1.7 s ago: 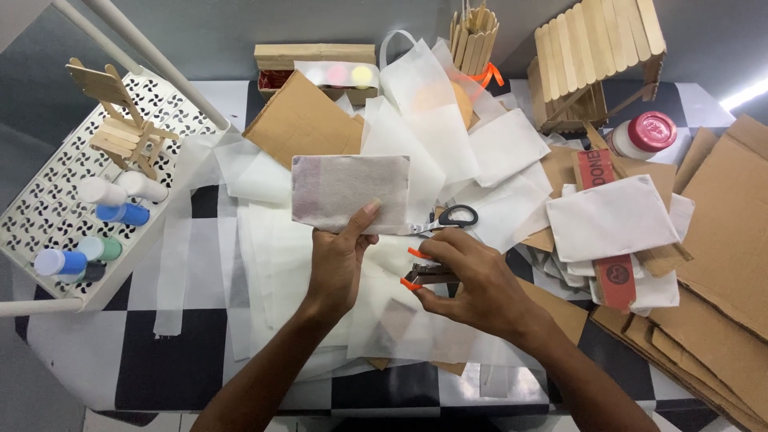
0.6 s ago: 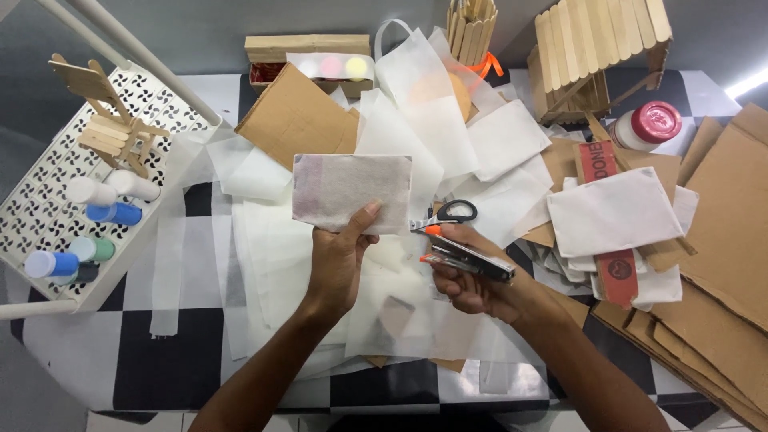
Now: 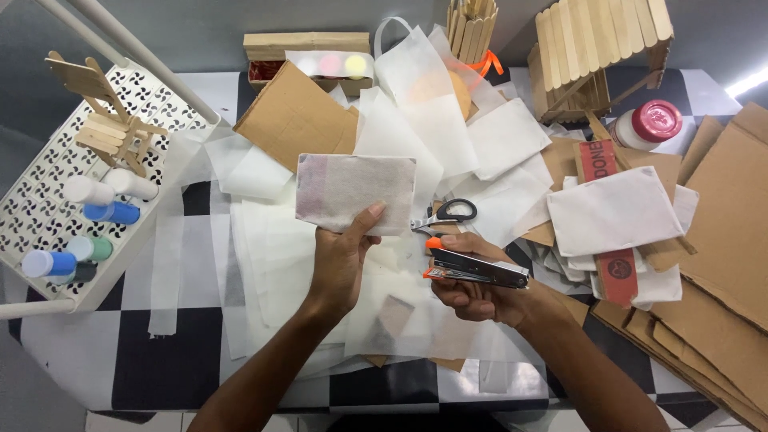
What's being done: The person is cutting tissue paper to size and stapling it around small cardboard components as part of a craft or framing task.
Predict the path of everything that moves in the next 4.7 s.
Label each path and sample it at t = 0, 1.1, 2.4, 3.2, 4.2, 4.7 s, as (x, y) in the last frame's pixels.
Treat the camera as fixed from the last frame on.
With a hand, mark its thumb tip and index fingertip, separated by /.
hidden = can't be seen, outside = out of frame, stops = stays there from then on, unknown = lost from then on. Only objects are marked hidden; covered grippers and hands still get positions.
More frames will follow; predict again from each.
tissue-wrapped cardboard rectangle with pink stripe: (355, 193) (356, 194) (361, 196) (361, 198) (394, 200) (384, 205)
metal stapler with orange tips: (475, 265) (465, 267) (473, 266) (440, 285) (429, 283) (429, 283)
left hand: (385, 202)/(372, 193) (383, 205)/(372, 194) (389, 206)/(379, 193) (389, 210)/(378, 193) (413, 229)/(415, 212) (407, 233)/(403, 213)
right hand: (448, 230)/(447, 277) (437, 239)/(446, 267) (442, 234)/(452, 270) (420, 266)/(440, 264) (423, 243)/(419, 233) (429, 239)/(430, 229)

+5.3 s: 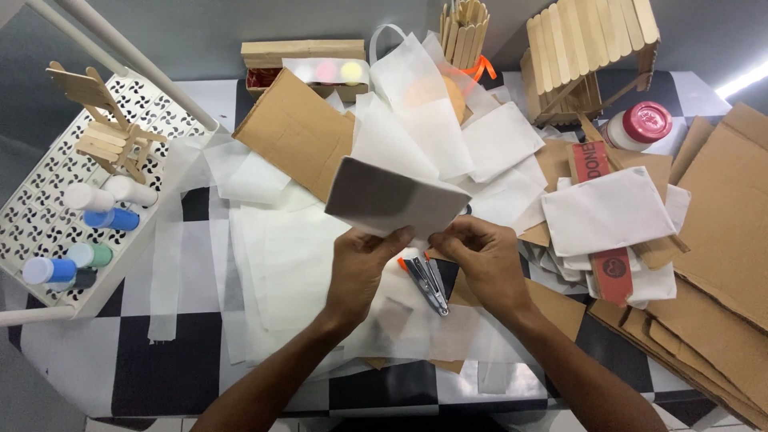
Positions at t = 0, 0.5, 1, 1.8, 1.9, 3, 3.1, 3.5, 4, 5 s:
tissue-wrapped cardboard rectangle with pink stripe: (396, 203) (404, 205) (399, 207) (397, 191) (390, 188) (398, 188) (398, 186) (394, 199) (391, 206) (360, 193)
left hand: (418, 228)/(412, 210) (429, 246)/(422, 242) (424, 244)/(426, 230) (421, 239)/(419, 227) (420, 237)/(418, 226) (418, 236)/(403, 218) (415, 236)/(399, 217) (424, 242)/(404, 217) (424, 243)/(407, 215) (395, 229)/(379, 205)
right hand: (432, 238)/(431, 228) (433, 233)/(431, 223) (421, 239)/(420, 230) (422, 242)/(425, 239) (421, 242)/(430, 233) (420, 241)/(422, 239) (421, 243)/(423, 241) (417, 247)/(415, 237) (426, 251)/(421, 245) (406, 279)/(430, 256)

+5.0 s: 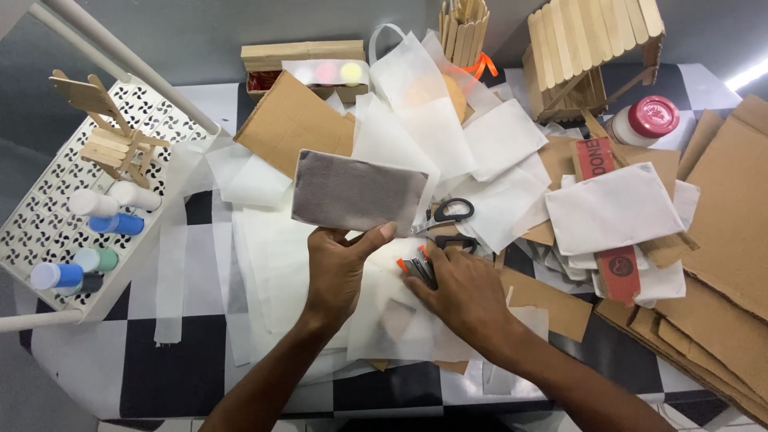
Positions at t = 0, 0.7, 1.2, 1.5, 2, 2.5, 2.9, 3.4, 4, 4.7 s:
tissue-wrapped cardboard rectangle with pink stripe: (360, 193) (373, 202) (373, 205) (374, 202) (370, 206) (374, 208) (378, 212) (382, 215) (386, 219) (389, 222)
metal stapler with orange tips: (421, 271) (440, 270) (443, 267) (438, 270) (439, 266) (439, 267) (442, 268) (447, 266) stops
left hand: (396, 229)/(380, 205) (411, 236)/(389, 212) (413, 235)/(392, 215) (413, 228)/(393, 214) (415, 233)/(391, 211) (414, 238)/(391, 216) (416, 241)/(396, 225) (415, 238)/(398, 232) (418, 240)/(402, 235) (417, 246)/(401, 240)
right hand: (408, 280)/(432, 255) (425, 243)/(413, 253) (417, 239)/(415, 256) (416, 242)/(414, 254) (416, 238)/(410, 249) (416, 240)/(413, 257) (416, 240)/(423, 266) (423, 236)/(424, 258) (418, 236)/(419, 254) (422, 235)/(423, 259)

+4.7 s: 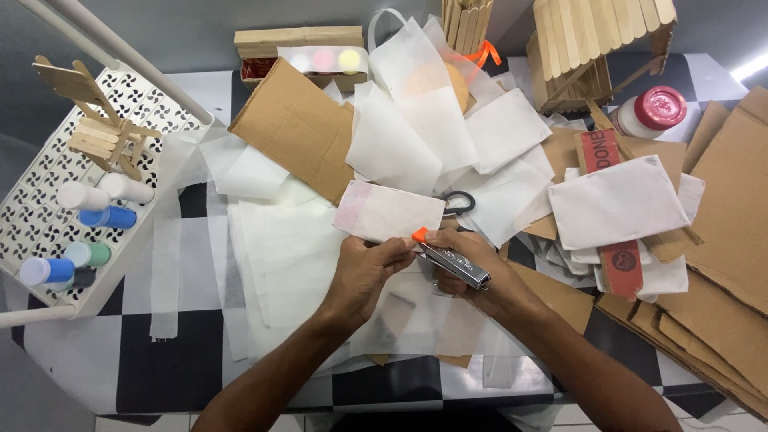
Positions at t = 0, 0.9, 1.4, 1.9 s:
metal stapler with orange tips: (452, 260) (449, 271) (446, 285) (449, 275)
left hand: (417, 241)/(401, 235) (419, 224)/(408, 225) (423, 243)/(406, 232) (417, 229)/(413, 230)
right hand: (422, 230)/(423, 255) (426, 246)/(428, 268) stops

